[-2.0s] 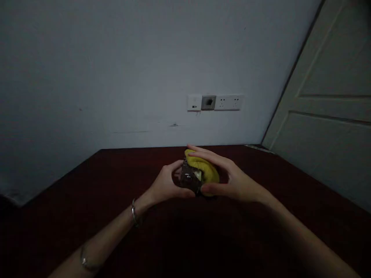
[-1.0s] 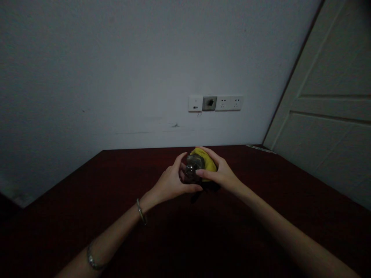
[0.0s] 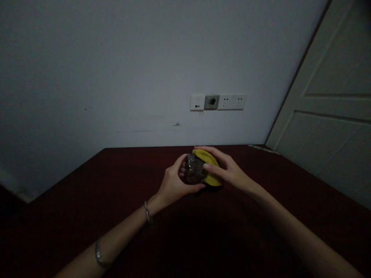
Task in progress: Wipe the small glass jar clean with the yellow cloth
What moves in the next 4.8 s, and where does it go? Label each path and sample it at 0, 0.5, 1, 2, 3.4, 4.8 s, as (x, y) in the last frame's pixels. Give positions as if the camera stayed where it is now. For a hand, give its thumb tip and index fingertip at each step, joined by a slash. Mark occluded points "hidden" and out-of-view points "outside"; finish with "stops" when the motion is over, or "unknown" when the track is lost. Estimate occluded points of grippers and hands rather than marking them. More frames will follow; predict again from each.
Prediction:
yellow cloth: (210, 167) (208, 167) (207, 172) (214, 175) (197, 166) (198, 165)
right hand: (203, 167)/(196, 149) (203, 171)/(196, 163) (201, 176)/(193, 168) (205, 161)/(199, 154) (197, 181)/(184, 176) (193, 180)/(184, 175)

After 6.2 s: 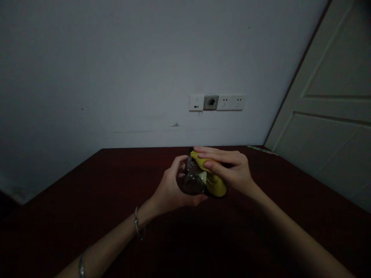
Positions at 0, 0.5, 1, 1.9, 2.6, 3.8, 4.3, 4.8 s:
small glass jar: (194, 176) (191, 174) (188, 174) (195, 178) (195, 175) (188, 168) (197, 161) (189, 170)
yellow cloth: (211, 175) (204, 166) (198, 163) (211, 172) (209, 164) (204, 166) (212, 161) (203, 164)
left hand: (207, 198)/(193, 160) (205, 190)/(192, 158) (202, 189)/(191, 157) (209, 199)/(194, 158) (212, 196)/(194, 157) (201, 177)/(193, 163) (201, 186)/(187, 152) (204, 191)/(198, 161)
right hand: (203, 166)/(198, 157) (199, 173)/(189, 168) (194, 179)/(182, 175) (200, 163)/(192, 156) (206, 161)/(196, 152) (196, 189)/(192, 146) (197, 167)/(199, 141) (190, 182)/(191, 147)

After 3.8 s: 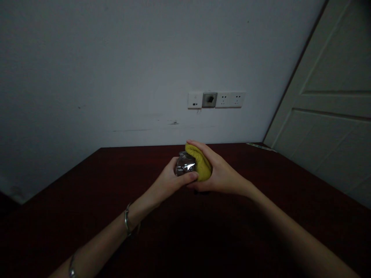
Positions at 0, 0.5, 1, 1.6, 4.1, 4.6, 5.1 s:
small glass jar: (185, 165) (194, 158) (186, 167) (189, 167) (187, 175) (191, 176) (193, 175)
yellow cloth: (201, 163) (209, 157) (200, 161) (204, 168) (193, 170) (198, 164) (204, 168)
left hand: (198, 174)/(190, 160) (198, 183)/(185, 149) (201, 187)/(195, 158) (201, 184)/(189, 158) (200, 187)/(190, 157) (203, 189)/(190, 159) (206, 195)/(190, 157)
right hand: (193, 185)/(189, 143) (194, 164)/(197, 139) (187, 179)/(188, 144) (199, 150)/(190, 142) (188, 169)/(176, 164) (192, 163)/(181, 157) (194, 150)/(184, 152)

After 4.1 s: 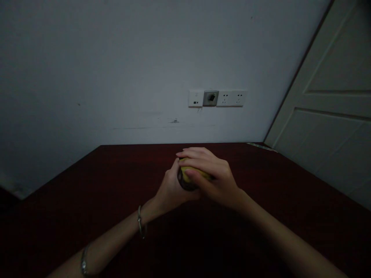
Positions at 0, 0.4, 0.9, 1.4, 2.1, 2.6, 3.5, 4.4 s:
yellow cloth: (194, 173) (199, 167) (205, 171) (191, 173) (200, 174) (200, 173) (201, 170) (203, 167)
left hand: (200, 189)/(190, 158) (203, 191)/(191, 160) (206, 197)/(190, 158) unknown
right hand: (189, 172)/(176, 167) (193, 166)/(181, 160) (195, 152)/(184, 154) (188, 179)/(177, 170) (196, 175)/(185, 167) (192, 192)/(184, 171) (190, 180)/(184, 166) (193, 176)/(188, 164)

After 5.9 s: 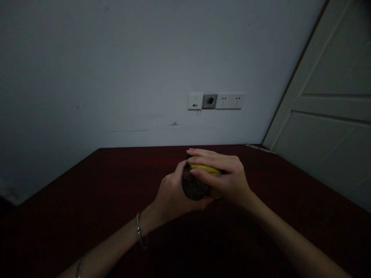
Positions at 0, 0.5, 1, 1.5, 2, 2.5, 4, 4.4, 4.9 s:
small glass jar: (195, 182) (193, 180) (195, 181) (193, 182) (192, 174) (187, 172) (191, 177) (186, 178) (189, 179)
yellow cloth: (208, 174) (207, 172) (209, 173) (207, 173) (208, 168) (198, 169) (205, 170) (199, 176) (204, 174)
left hand: (207, 198)/(193, 165) (205, 194)/(194, 166) (209, 198)/(196, 164) (206, 198)/(194, 165) (206, 192)/(195, 164) (199, 181)/(197, 175) (201, 201)/(192, 164) (200, 194)/(190, 163) (200, 196)/(189, 162)
right hand: (193, 174)/(187, 164) (192, 170)/(185, 161) (196, 163)/(189, 159) (195, 172)/(188, 166) (205, 193)/(193, 152) (188, 199)/(183, 159) (198, 195)/(189, 149) (193, 180)/(184, 165) (194, 172)/(187, 159)

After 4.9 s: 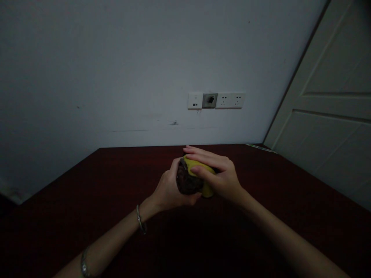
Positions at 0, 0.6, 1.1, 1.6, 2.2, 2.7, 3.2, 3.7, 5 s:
small glass jar: (188, 178) (193, 183) (194, 186) (195, 191) (192, 184) (186, 183) (189, 181) (188, 177) (185, 179)
yellow cloth: (202, 172) (205, 175) (206, 174) (203, 179) (204, 174) (196, 180) (204, 172) (203, 172) (192, 180)
left hand: (199, 194)/(188, 161) (204, 202)/(193, 165) (204, 204)/(193, 164) (206, 212)/(201, 179) (202, 204)/(192, 165) (204, 202)/(196, 168) (206, 202)/(195, 170) (204, 196)/(194, 167) (198, 193)/(193, 169)
right hand: (192, 170)/(185, 157) (193, 171)/(184, 158) (193, 167)/(185, 157) (194, 185)/(184, 170) (195, 172)/(187, 160) (193, 193)/(182, 177) (196, 180)/(190, 163) (195, 176)/(190, 161) (186, 188)/(174, 180)

